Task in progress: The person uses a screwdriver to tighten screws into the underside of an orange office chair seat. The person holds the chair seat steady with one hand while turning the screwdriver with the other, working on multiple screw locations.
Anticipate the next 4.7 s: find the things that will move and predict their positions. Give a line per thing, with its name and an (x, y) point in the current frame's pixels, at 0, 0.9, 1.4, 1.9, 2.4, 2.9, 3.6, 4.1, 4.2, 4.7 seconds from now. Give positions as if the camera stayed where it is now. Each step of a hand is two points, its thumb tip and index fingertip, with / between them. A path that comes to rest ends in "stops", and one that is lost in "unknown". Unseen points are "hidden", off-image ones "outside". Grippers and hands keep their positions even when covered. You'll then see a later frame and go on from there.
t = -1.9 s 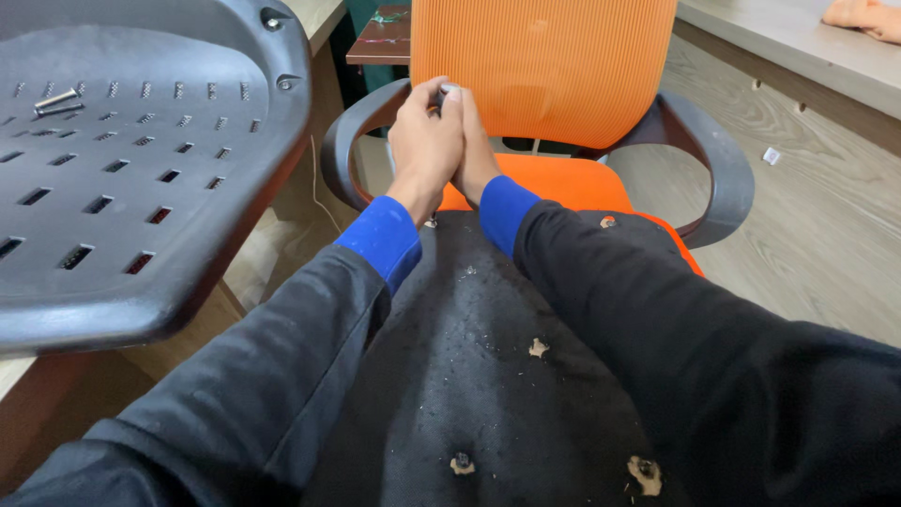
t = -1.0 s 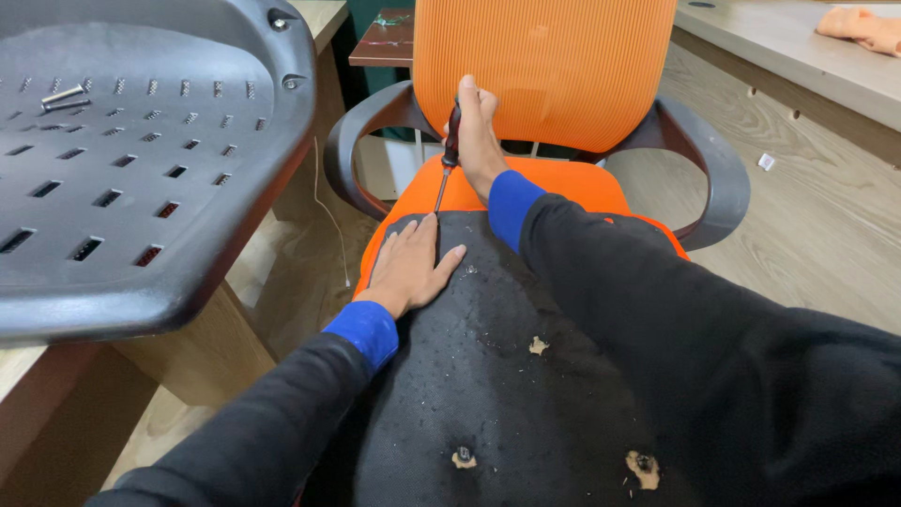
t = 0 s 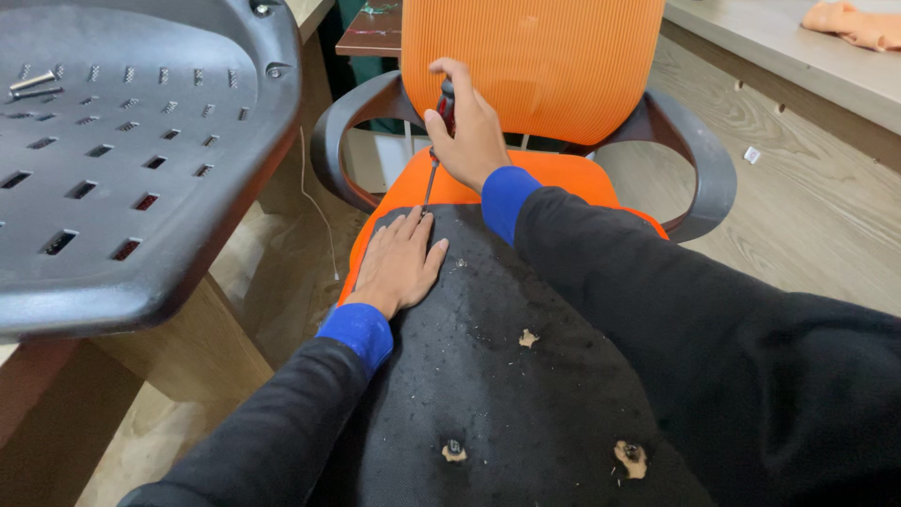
red and black screwdriver: (441, 134) (414, 131) (420, 129) (421, 130) (412, 126) (423, 128) (435, 133) (424, 131) (426, 128) (436, 134)
right hand: (431, 113)/(438, 62) (403, 131)/(399, 65) (407, 134)/(415, 65) (412, 132)/(419, 62) (407, 136)/(403, 61) (416, 136)/(423, 65) (426, 141)/(443, 67) (417, 139)/(429, 67) (420, 138)/(431, 62) (429, 145)/(441, 65)

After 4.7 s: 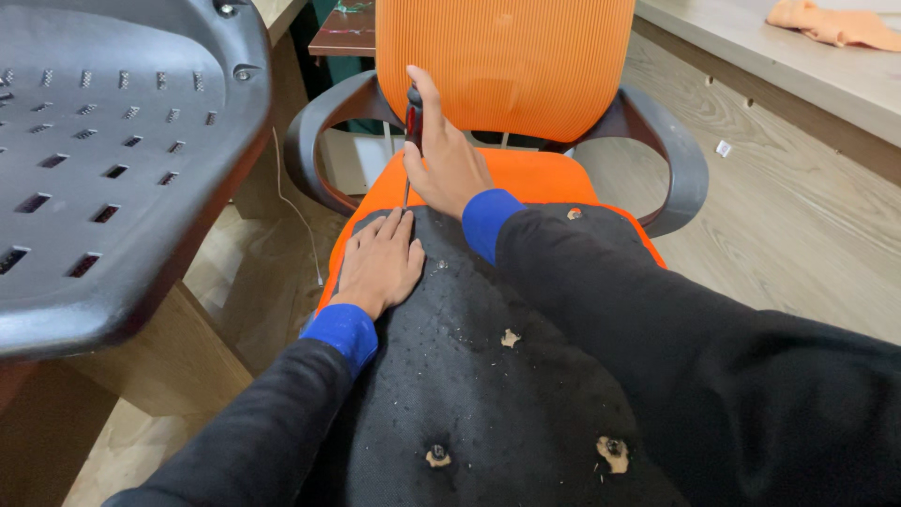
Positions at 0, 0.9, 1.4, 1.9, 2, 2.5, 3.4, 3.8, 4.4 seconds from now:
red and black screwdriver: (414, 135) (407, 137) (393, 132) (410, 135) (410, 135) (390, 134) (394, 127) (410, 130) (421, 138)
right hand: (407, 146)/(415, 65) (404, 151)/(409, 73) (387, 141)/(382, 70) (402, 143)/(404, 66) (405, 144)/(406, 67) (383, 147)/(381, 73) (388, 133)/(389, 62) (404, 134)/(411, 61) (412, 145)/(426, 76)

